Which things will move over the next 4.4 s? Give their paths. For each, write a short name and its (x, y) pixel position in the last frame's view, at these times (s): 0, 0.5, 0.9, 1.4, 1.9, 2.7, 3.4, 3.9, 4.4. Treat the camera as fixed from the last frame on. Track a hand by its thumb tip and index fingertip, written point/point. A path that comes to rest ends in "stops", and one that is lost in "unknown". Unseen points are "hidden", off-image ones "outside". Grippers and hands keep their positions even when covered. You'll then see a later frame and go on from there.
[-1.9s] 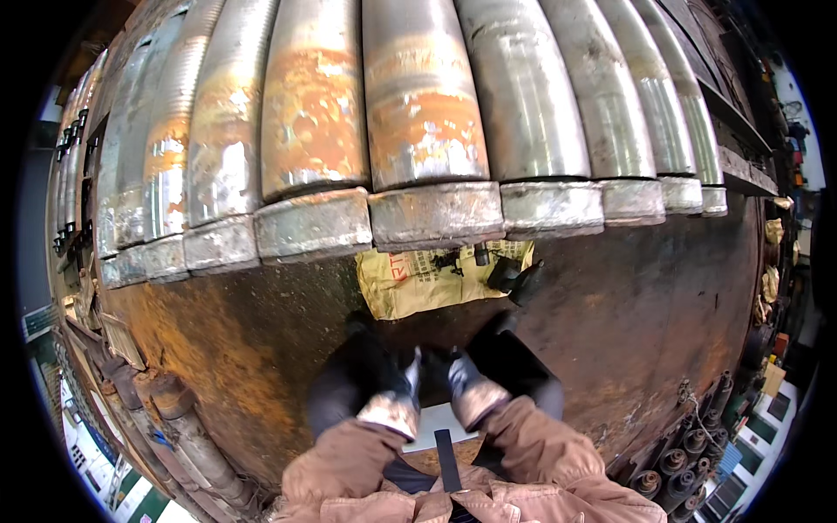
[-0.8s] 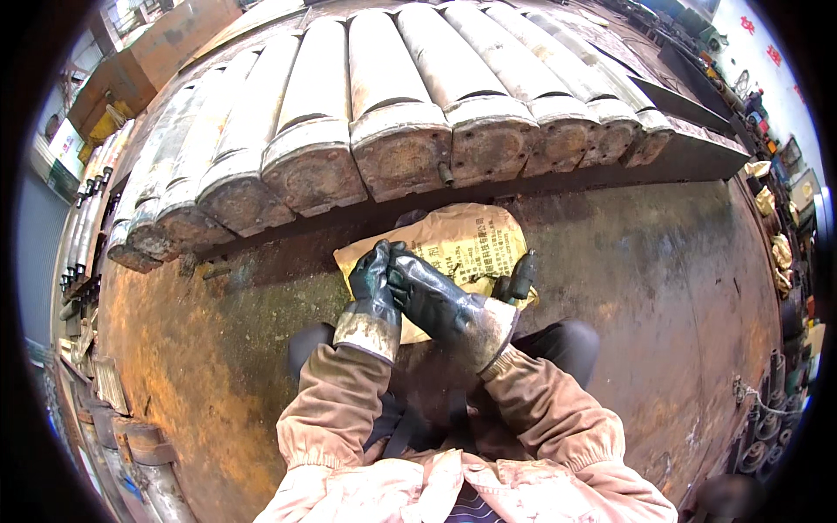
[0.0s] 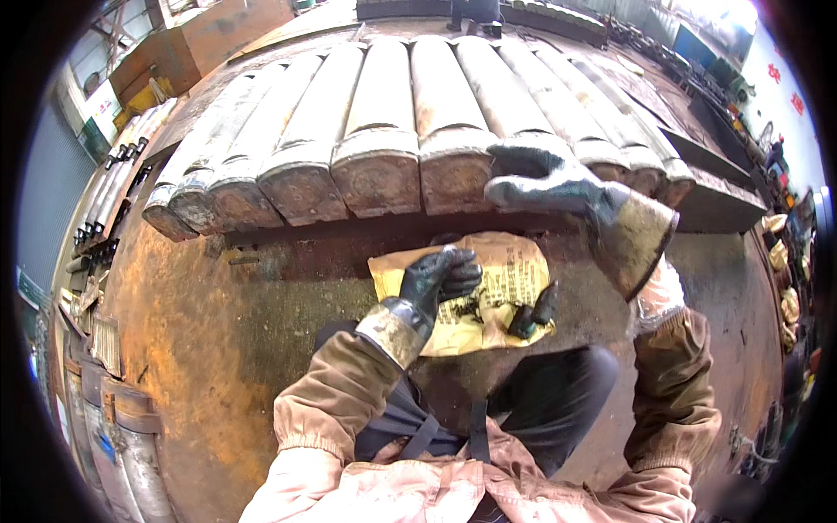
cordless impact wrench: (538, 311) (538, 311) (538, 311) (538, 311) (532, 310) (543, 293) (505, 249) (497, 244) (497, 245)
dark rubber work glove with pale cuff: (588, 207) (402, 89) (363, 111) stops
left hand: (453, 249)/(469, 256) (429, 249)/(447, 250) (436, 256)/(451, 253) (404, 228)/(426, 229) (443, 239)/(454, 242) (459, 232)/(470, 237) (455, 202)/(472, 214) (463, 200)/(477, 214) (460, 196)/(473, 212)
right hand: (574, 206)/(564, 174) (414, 115)/(406, 101) (392, 148)/(392, 142) (633, 274)/(627, 274) (513, 325)/(529, 321) (532, 290)/(532, 292) (486, 267)/(493, 246) (487, 254)/(493, 236) (472, 263)/(472, 264)

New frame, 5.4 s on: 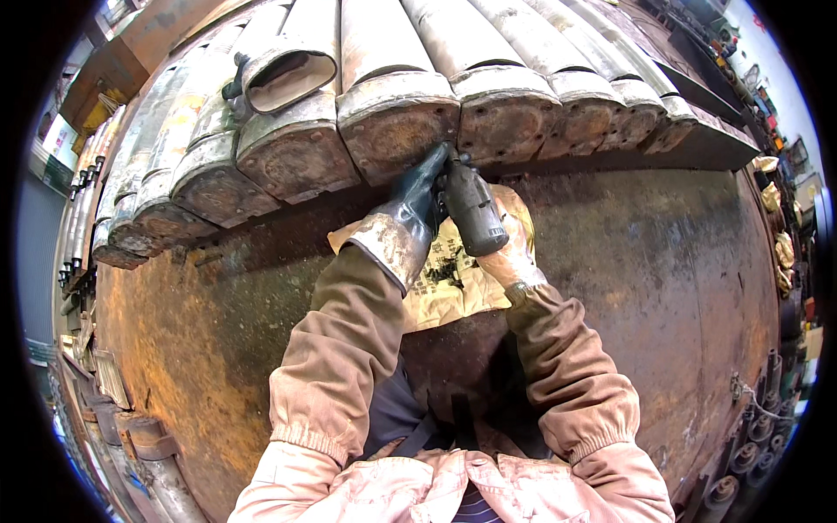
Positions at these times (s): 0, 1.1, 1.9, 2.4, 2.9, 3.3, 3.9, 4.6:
cordless impact wrench: (473, 209) (463, 206) (479, 210) (478, 228) (518, 248) (517, 253) (520, 251) (552, 237)
left hand: (438, 145)/(459, 157) (428, 143)/(461, 156) (450, 133)/(479, 151) (449, 142)/(480, 156) (470, 158)/(508, 180) (458, 164)/(502, 178) (459, 163)/(501, 173) (462, 199)/(438, 182)
right hand: (464, 225)/(478, 202) (452, 223)/(469, 203) (475, 234)/(477, 220) (460, 229)/(469, 208) (489, 274)/(491, 265) (492, 279)/(496, 274) (499, 279)/(496, 264) (529, 262)/(525, 247)

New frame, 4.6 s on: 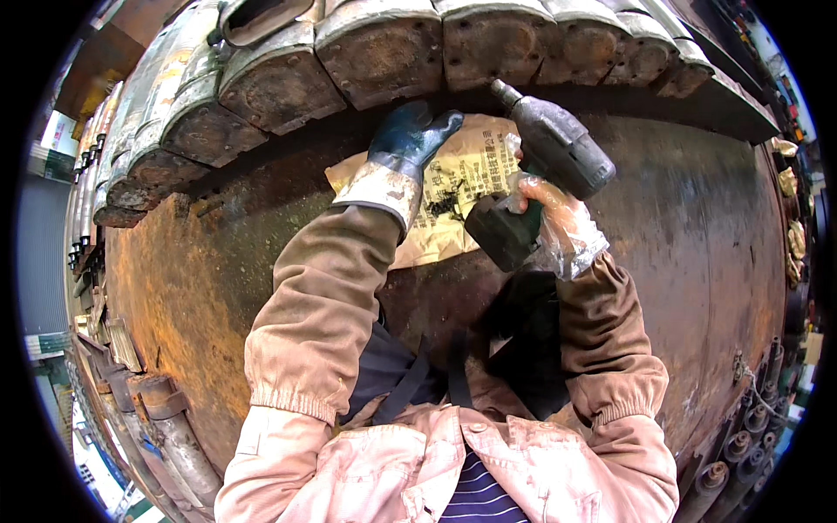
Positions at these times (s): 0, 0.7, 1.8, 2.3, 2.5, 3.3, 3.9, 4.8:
cordless impact wrench: (547, 160) (415, 133) (435, 145) (423, 147) (426, 147) (441, 144) (444, 152) (434, 145)
left hand: (454, 126)/(430, 111) (334, 136)/(344, 142) (330, 125)/(348, 128) (340, 123)/(352, 129) (349, 119)/(362, 126) (389, 89)/(409, 106) (391, 91)/(414, 106) (395, 86)/(428, 97)
right hand: (521, 186)/(517, 170) (389, 161)/(396, 165) (412, 164)/(412, 165) (407, 167)/(413, 153) (410, 166)/(418, 151) (422, 169)/(429, 157) stops

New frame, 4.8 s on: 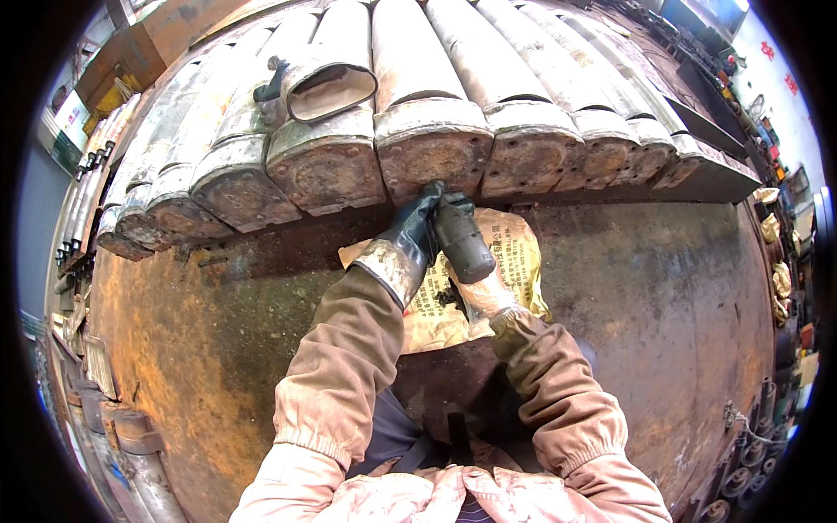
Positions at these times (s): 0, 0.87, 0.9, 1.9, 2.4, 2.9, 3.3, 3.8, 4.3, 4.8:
cordless impact wrench: (462, 242) (478, 270) (478, 272) (482, 274) (483, 271) (491, 264) (460, 246) (427, 235) (409, 239) (408, 237)
left hand: (432, 181)/(459, 194) (443, 195)/(469, 206) (443, 196)/(470, 207) (426, 193)/(452, 192) (425, 189)/(454, 191) (435, 210)/(435, 208) (400, 222)/(395, 214) (382, 225)/(382, 218) (361, 225)/(360, 218) (361, 219)/(362, 213)
right hand: (453, 264)/(452, 252) (447, 264)/(449, 231) (448, 267)/(448, 232) (457, 295)/(461, 284) (455, 293)/(462, 297) (463, 285)/(468, 286) (434, 270)/(438, 274) (404, 260)/(409, 257) (389, 255)/(390, 256) (396, 255)/(399, 244)

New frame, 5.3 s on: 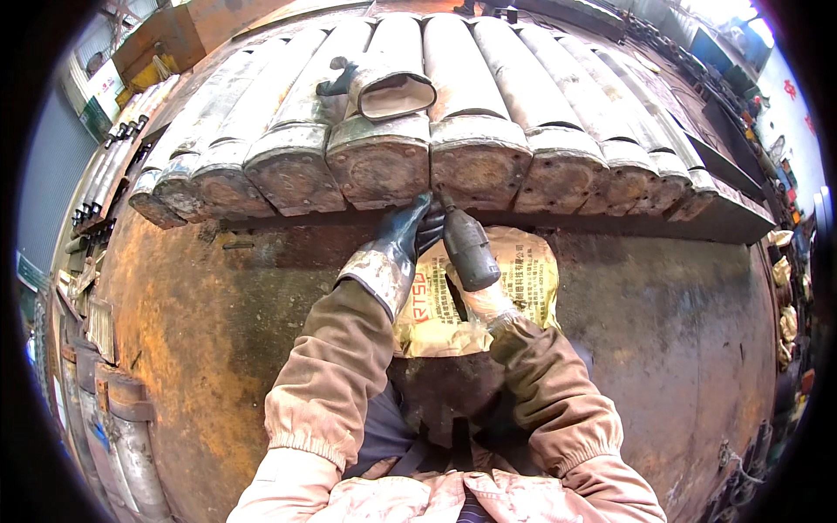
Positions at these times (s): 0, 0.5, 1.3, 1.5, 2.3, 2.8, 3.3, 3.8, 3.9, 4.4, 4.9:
cordless impact wrench: (468, 250) (467, 244) (491, 271) (504, 270) (508, 239) (469, 223) (453, 216) (457, 219) (469, 224) (489, 245) (528, 288)
left hand: (422, 194)/(433, 202) (433, 182)/(453, 198) (457, 194)/(485, 206) (462, 192)/(479, 194) (463, 219)/(461, 211) (421, 221)/(416, 212) (404, 214)/(407, 211) (412, 192)/(421, 200) (422, 186)/(435, 199) (432, 173)/(458, 192) (487, 209)/(501, 218)
right hand: (449, 259)/(447, 245) (444, 253)/(449, 229) (466, 291)/(471, 292) (477, 293)/(480, 288) (477, 259)/(482, 251) (435, 238)/(438, 227) (436, 237)/(446, 221) (444, 236)/(454, 217) (448, 227)/(452, 210) (462, 266)/(464, 247) (497, 312)/(502, 291)

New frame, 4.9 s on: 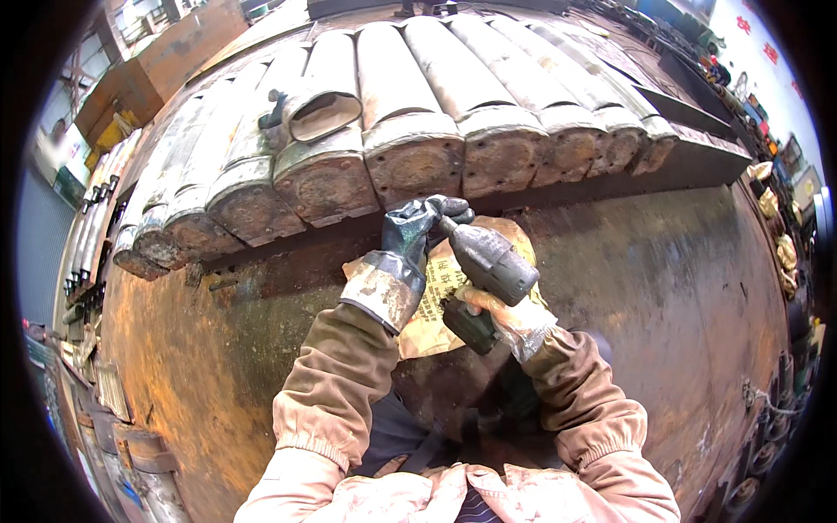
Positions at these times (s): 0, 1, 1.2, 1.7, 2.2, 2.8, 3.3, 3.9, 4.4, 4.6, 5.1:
cordless impact wrench: (490, 268) (512, 274) (518, 269) (511, 254) (416, 238) (383, 217) (373, 213) (368, 215) (406, 227) (419, 245) (473, 258)
left hand: (433, 199)/(450, 205) (448, 204)/(469, 205) (455, 201)/(468, 205) (428, 206)/(425, 205) (327, 238)/(336, 239) (303, 238)/(315, 236) (305, 229)/(321, 227) (310, 222)/(332, 221) (331, 190)/(364, 197) (350, 183)/(388, 190) (405, 195)/(418, 198)
right hand: (463, 298)/(465, 277) (492, 299)/(486, 277) (496, 292)/(492, 272) (489, 273)/(487, 252) (392, 265)/(397, 260) (352, 240)/(354, 218) (362, 236)/(371, 213) (364, 240)/(368, 220) (383, 259)/(384, 248) (398, 278)/(396, 263) (450, 290)/(452, 255)

